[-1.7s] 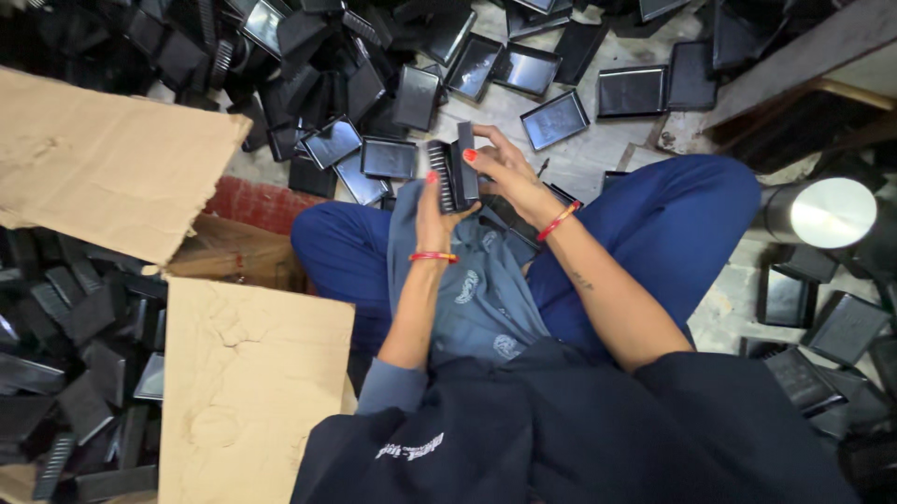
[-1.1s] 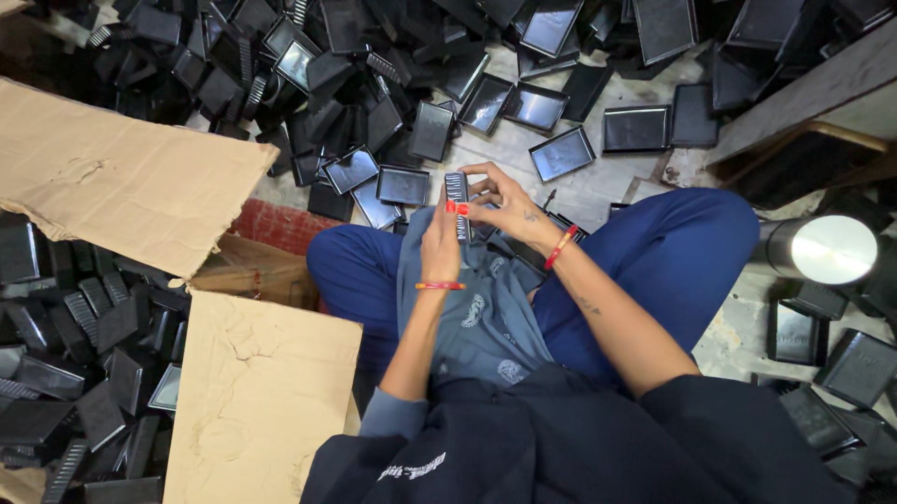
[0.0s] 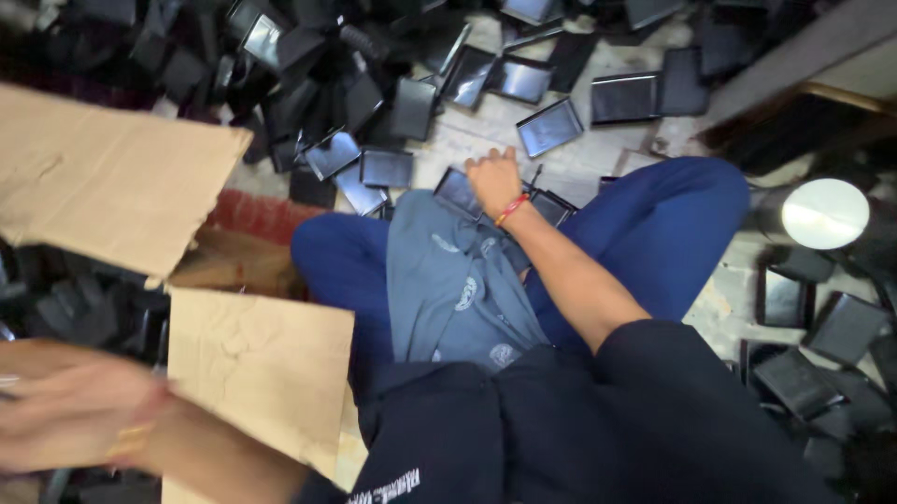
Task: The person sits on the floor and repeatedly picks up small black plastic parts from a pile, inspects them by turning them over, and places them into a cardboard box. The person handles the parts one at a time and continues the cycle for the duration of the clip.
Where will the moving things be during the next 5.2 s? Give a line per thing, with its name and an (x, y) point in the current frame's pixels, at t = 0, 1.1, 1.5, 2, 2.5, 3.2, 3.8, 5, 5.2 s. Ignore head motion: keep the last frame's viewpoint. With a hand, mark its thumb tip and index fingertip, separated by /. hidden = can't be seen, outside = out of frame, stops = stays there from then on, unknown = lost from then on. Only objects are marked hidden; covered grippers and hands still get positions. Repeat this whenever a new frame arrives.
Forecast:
black ribbed plastic case half: (460, 192) (423, 234) (428, 232) (435, 226) (437, 218) (223, 257) hidden hidden hidden
black plastic case lid: (523, 80) (493, 87) (424, 209) (436, 222) (439, 217) (227, 253) hidden hidden hidden
black ribbed plastic case half: hidden (525, 215) (525, 215) (525, 215) (525, 215) (525, 215) (471, 156) (410, 219) (426, 228)
left hand: (11, 405)/outside (384, 219)/(420, 201) (397, 211)/(428, 191) (404, 203)/(421, 181) (431, 208)/(428, 184) (269, 303)/(252, 284) (443, 220)/(377, 176) (391, 216)/(411, 199) (416, 217)/(427, 201)
right hand: (468, 178)/(471, 167) (511, 118)/(517, 98) (444, 223)/(439, 171) (450, 220)/(435, 180) (448, 235)/(437, 183) (505, 140)/(494, 135) (504, 146)/(503, 134) (452, 205)/(446, 173) (439, 213)/(439, 184)

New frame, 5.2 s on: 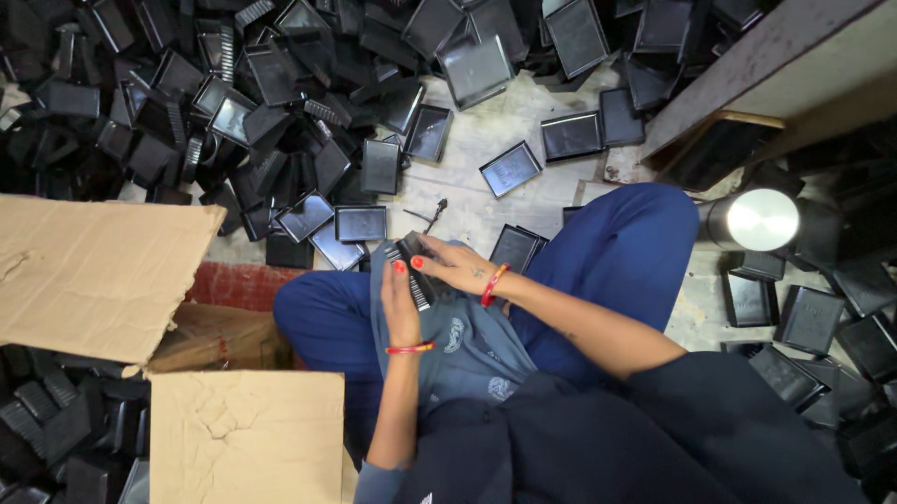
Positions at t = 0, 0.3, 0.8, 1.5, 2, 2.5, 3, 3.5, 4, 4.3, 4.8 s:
black ribbed plastic case half: (408, 277) (405, 274) (411, 271) (449, 273) hidden hidden hidden hidden hidden hidden hidden
black plastic case lid: (422, 266) (424, 259) (416, 267) (452, 276) hidden hidden hidden hidden hidden hidden hidden
black ribbed plastic case half: hidden (493, 122) (493, 122) (493, 122) (477, 115) (472, 115) (402, 265) (401, 275) (411, 264) (417, 276) (275, 304)
black plastic case lid: hidden hidden hidden hidden hidden hidden (422, 263) (423, 266) (428, 255) (429, 274) (313, 286)
left hand: (397, 267)/(406, 249) (391, 267)/(403, 253) (392, 263)/(403, 250) (445, 290)/(439, 270) outside (376, 265)/(369, 241) (405, 267)/(403, 245) (384, 272)/(399, 256) (437, 279)/(418, 250) (423, 299)/(405, 272) (313, 318)/(284, 287)
right hand: (418, 260)/(415, 232) (423, 250)/(415, 217) (414, 260)/(402, 233) (434, 238)/(453, 239) (485, 134)/(458, 112) (481, 122)/(474, 90) (425, 272)/(418, 227) (435, 269)/(410, 221) (429, 277)/(412, 235) (435, 278)/(424, 247) (446, 200)/(429, 185)

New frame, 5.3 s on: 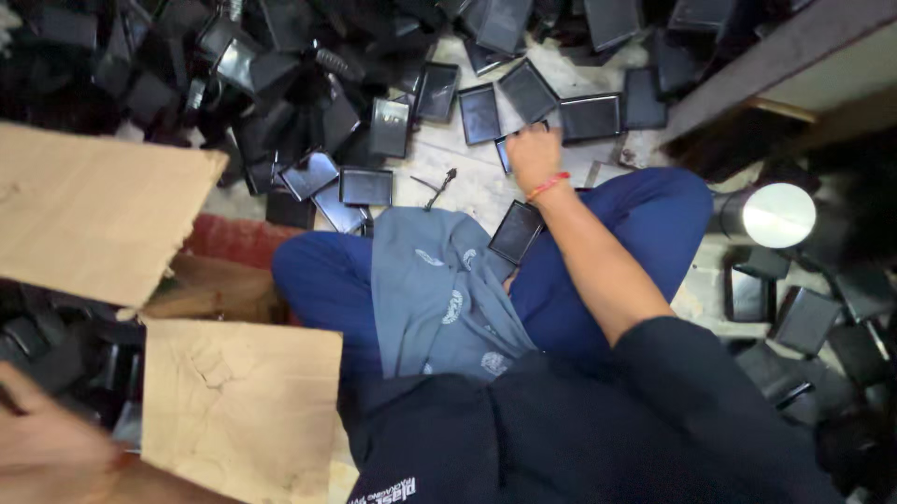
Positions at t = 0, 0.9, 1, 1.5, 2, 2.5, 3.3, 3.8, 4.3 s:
black ribbed plastic case half: (516, 151) (417, 272) (421, 269) (438, 259) (407, 260) (397, 240) (428, 252) (435, 258) hidden
black plastic case lid: hidden hidden hidden hidden (464, 74) (406, 234) (436, 253) (441, 257) hidden
left hand: outside (391, 252)/(407, 233) (398, 250)/(410, 230) (419, 238)/(431, 216) (381, 241)/(392, 222) (374, 224)/(383, 201) (443, 260)/(422, 232) (433, 282)/(425, 261) (78, 413)/(91, 385)
right hand: (515, 148)/(516, 144) (476, 19)/outside (474, 16)/outside (493, 77)/(519, 43) (449, 103)/(453, 40) (403, 237)/(397, 197) (415, 234)/(434, 221) (430, 203)/(430, 219) (457, 68)/(456, 49)

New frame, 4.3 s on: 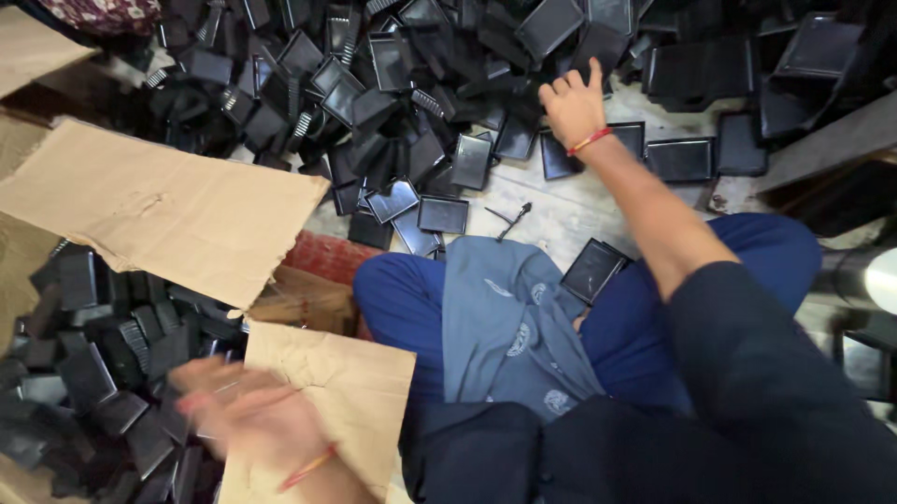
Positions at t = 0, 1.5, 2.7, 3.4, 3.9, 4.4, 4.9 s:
black ribbed plastic case half: (471, 161) (471, 161) (513, 233) (515, 239) (523, 240) (532, 254) (503, 243)
left hand: (187, 402)/(199, 378) (477, 191)/(455, 146) (521, 256)/(507, 213) (506, 253)/(503, 228) (517, 252)/(511, 223) (560, 279)/(531, 240) (476, 263)/(472, 241)
right hand: (539, 108)/(540, 92) (585, 135)/(592, 117) (541, 218)/(524, 223) (533, 218)/(525, 195) (540, 216)/(527, 194) (541, 212)/(539, 212) (597, 177)/(573, 195)

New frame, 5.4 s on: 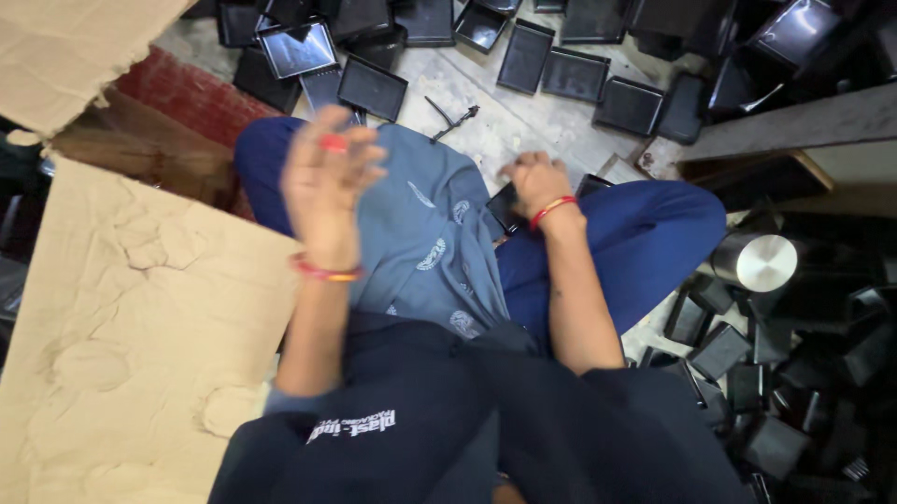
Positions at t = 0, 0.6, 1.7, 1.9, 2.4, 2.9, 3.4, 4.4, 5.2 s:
black ribbed plastic case half: (510, 207) (429, 165) (428, 170) (445, 173) (495, 207) (435, 169) hidden hidden hidden
black plastic case lid: hidden hidden (478, 152) (456, 166) (498, 203) (446, 162) hidden hidden hidden
black ribbed plastic case half: (371, 88) (371, 88) (371, 88) (371, 88) (371, 88) (371, 88) (365, 99) (354, 115) (414, 113)
left hand: (334, 149)/(333, 121) (422, 154)/(440, 146) (405, 150)/(429, 139) (428, 152)/(430, 129) (500, 238)/(488, 163) (420, 188)/(427, 176) (417, 128)/(400, 89) (333, 86)/(378, 68) (375, 76)/(414, 49)
right hand: (515, 197)/(502, 175) (476, 121)/(484, 123) (478, 147)/(478, 109) (458, 153)/(461, 117) (510, 172)/(505, 165) (538, 124)/(497, 140) (465, 159)/(474, 156) (559, 5)/outside outside

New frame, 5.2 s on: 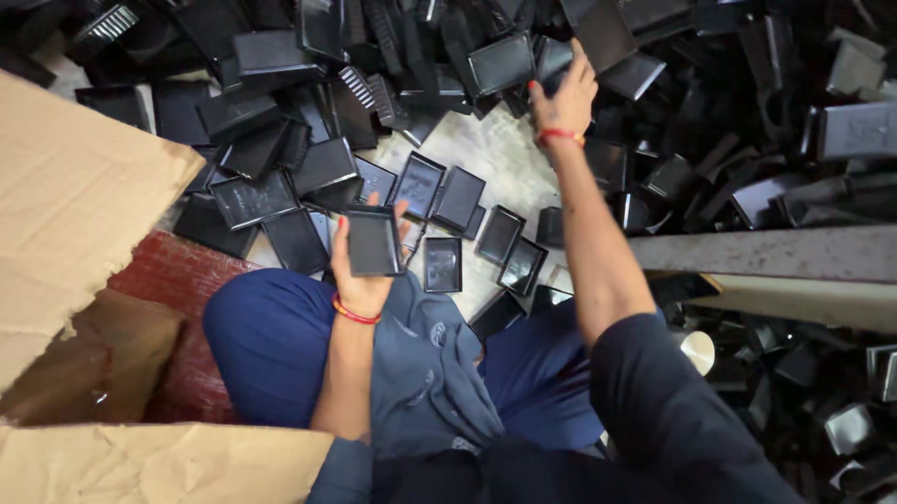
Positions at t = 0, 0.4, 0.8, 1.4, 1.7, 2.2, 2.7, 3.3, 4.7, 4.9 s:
black ribbed plastic case half: (373, 241) (390, 238) (415, 265) (427, 264) (406, 287) outside hidden hidden hidden hidden
black plastic case lid: (552, 63) (511, 158) (437, 267) (451, 270) (425, 292) outside hidden hidden hidden hidden
black ribbed plastic case half: hidden (456, 198) (456, 198) (456, 198) (456, 198) (456, 198) (452, 215) (424, 217) hidden hidden
left hand: (340, 216)/(376, 189) (368, 209)/(391, 187) (418, 247)/(417, 220) (444, 282)/(430, 235) (404, 320)/(393, 280) outside (458, 222)/(432, 178) (427, 234)/(406, 195) unknown
right hand: (529, 79)/(578, 27) (498, 190)/(502, 130) (445, 274)/(444, 228) (434, 274)/(448, 228) (432, 288)/(426, 260) (462, 166)/(466, 150) (465, 191)/(466, 184) (426, 213)/(423, 211) (507, 222)/(483, 230) (420, 262)/(420, 261)

